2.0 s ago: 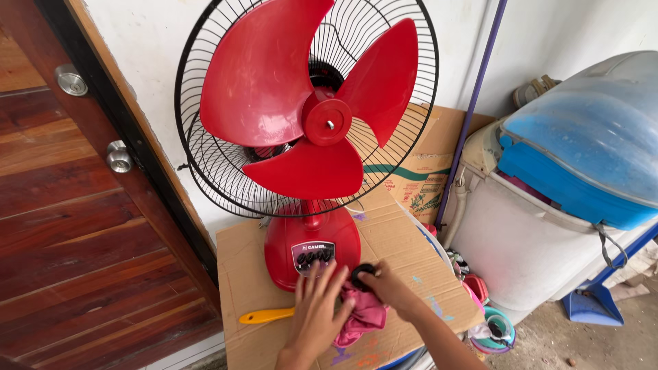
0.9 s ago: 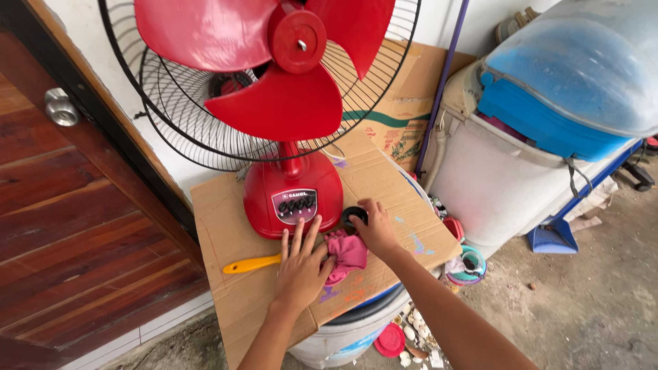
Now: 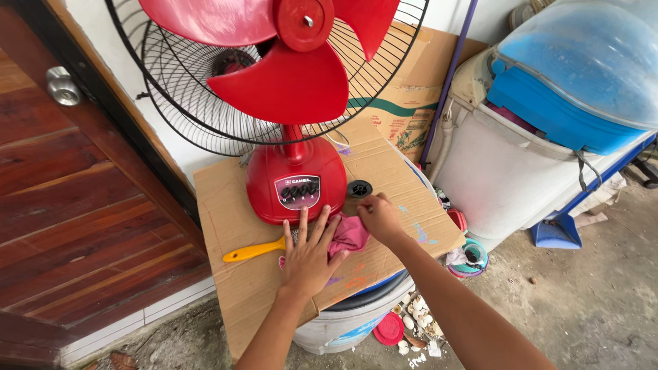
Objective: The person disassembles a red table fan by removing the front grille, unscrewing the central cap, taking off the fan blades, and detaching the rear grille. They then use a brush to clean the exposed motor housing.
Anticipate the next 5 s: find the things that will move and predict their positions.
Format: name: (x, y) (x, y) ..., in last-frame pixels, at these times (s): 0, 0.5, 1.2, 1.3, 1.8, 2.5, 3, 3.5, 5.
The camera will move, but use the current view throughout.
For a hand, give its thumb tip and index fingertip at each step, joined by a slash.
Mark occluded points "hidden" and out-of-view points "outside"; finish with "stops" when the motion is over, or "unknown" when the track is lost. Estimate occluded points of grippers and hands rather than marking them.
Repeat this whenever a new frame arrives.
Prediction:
red three-blade fan propeller: (304, 21) (304, 21) (300, 9) (304, 6) (305, 14) (309, 14) (309, 22) (307, 25) (299, 26)
left hand: (346, 251)/(336, 214) (290, 175)/(283, 138) (294, 43)/(263, 31) (302, 37)/(266, 15) (301, 26)/(282, 20) (303, 27)/(282, 16) (311, 39)/(280, 18) (311, 34)/(282, 19) (301, 28)/(279, 14)
right hand: (360, 204)/(362, 201) (343, 129)/(343, 107) (306, 33)/(325, 15) (310, 26)/outside (315, 47)/outside (312, 44)/outside (318, 44)/outside (317, 49)/outside (315, 56)/(315, 6)

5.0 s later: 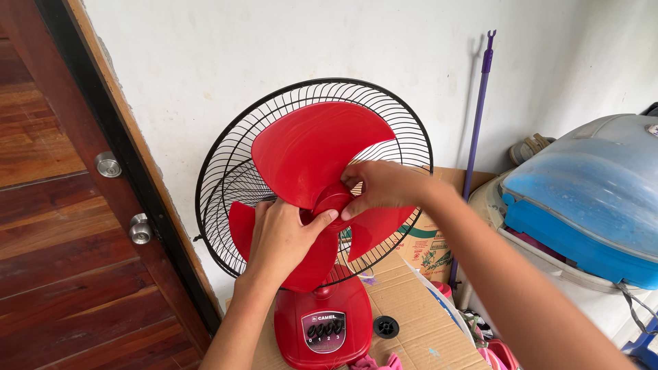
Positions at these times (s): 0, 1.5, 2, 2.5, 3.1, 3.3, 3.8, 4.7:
red three-blade fan propeller: (334, 207) (337, 216) (338, 217) (341, 228) (323, 277) (298, 294) (173, 367) (156, 271)
left hand: (335, 211)/(320, 197) (337, 236)/(326, 208) (345, 234)/(326, 209) (350, 242)/(327, 220) (328, 288)/(304, 254) (303, 298)/(275, 258) (186, 364)/(156, 338) (170, 274)/(167, 263)
right hand: (344, 221)/(343, 179) (352, 232)/(358, 219) (350, 232)/(349, 216) (354, 236)/(354, 213) (369, 274)/(360, 252) (351, 281)/(348, 271) (243, 315)/(226, 291) (166, 286)/(160, 243)

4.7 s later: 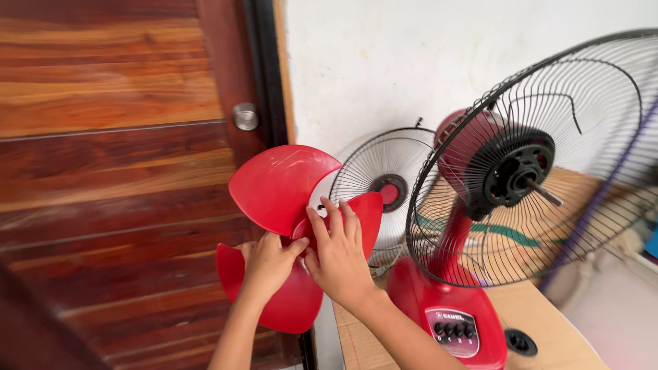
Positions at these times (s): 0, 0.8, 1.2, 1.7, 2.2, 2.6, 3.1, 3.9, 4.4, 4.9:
red three-blade fan propeller: (305, 235) (349, 203) (366, 209) (373, 219) (371, 217) (387, 212) stops
black grille locking nut: (520, 176) (520, 176) (520, 176) (520, 176) (520, 176) (520, 176) (520, 176) (501, 178) (513, 183) (504, 180)
left hand: (305, 240)/(296, 228) (328, 212)/(328, 194) (322, 213)/(332, 195) (326, 218)/(330, 205) (325, 225)/(330, 202) (311, 224)/(318, 209) (340, 239)/(348, 225) (478, 161)/(498, 208) (503, 164)/(500, 208) (504, 166)/(502, 216)
right hand: (309, 252)/(312, 207) (345, 220)/(358, 189) (366, 212)/(378, 186) (371, 226)/(385, 196) (358, 219)/(383, 194) (315, 229)/(331, 201) (388, 257)/(376, 237) (497, 198)/(527, 171) (521, 194)/(534, 172) (514, 191)/(513, 197)

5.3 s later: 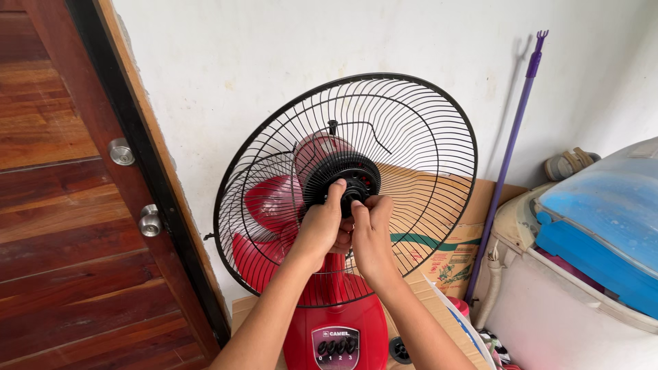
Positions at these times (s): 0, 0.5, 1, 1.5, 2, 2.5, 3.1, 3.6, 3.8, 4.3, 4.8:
left hand: (340, 182)/(350, 226) (336, 184)/(351, 223) (331, 182)/(355, 220) (336, 181)/(347, 211) (329, 186)/(346, 215) (320, 215)/(338, 208) (340, 168)/(352, 212) (336, 182)/(363, 207) (331, 193)/(364, 210) (325, 204)/(366, 203) (280, 204)/(280, 200)
right hand: (359, 202)/(364, 204) (361, 203)/(367, 201) (360, 180)/(365, 198) (346, 176)/(360, 188) (341, 180)/(367, 185) (333, 196)/(358, 178) (359, 202)/(360, 183) (362, 198)/(365, 218) (362, 194)/(359, 222) (362, 200)/(350, 220) (345, 202)/(371, 186)

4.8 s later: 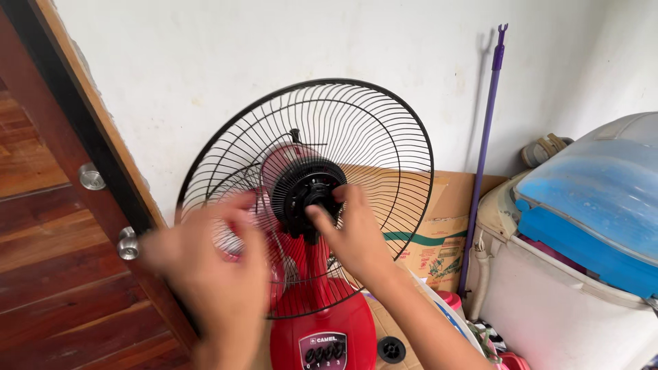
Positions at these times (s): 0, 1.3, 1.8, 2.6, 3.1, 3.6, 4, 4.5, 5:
left hand: (240, 219)/(239, 214) (208, 178)/(211, 165) (217, 167)/(224, 157) (217, 163)/(223, 152) (216, 164)/(224, 151) (217, 166)/(223, 156) stops
right hand: (315, 208)/(341, 190) (308, 217)/(335, 200) (306, 206)/(342, 187) (308, 211)/(321, 179) (305, 204)/(331, 179) (304, 195)/(341, 179) (306, 197)/(335, 174) (299, 223)/(320, 184) (308, 212)/(322, 182)

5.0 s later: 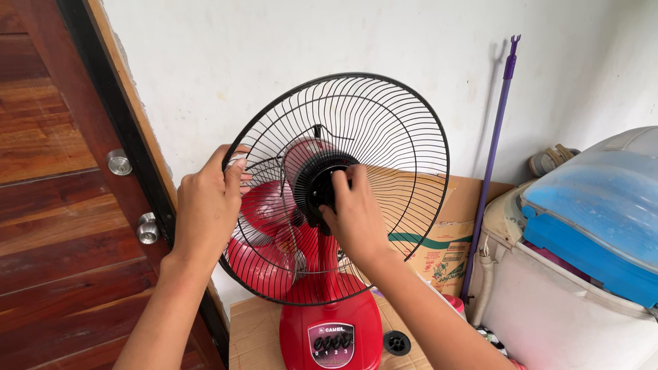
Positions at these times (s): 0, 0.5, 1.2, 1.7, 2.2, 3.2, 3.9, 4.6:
right hand: (323, 207)/(338, 179) (329, 210)/(334, 181) (320, 191)/(356, 179) (322, 189)/(358, 177) (325, 189)/(360, 180) (320, 192)/(356, 172) (329, 217)/(336, 185) (323, 191)/(359, 182)

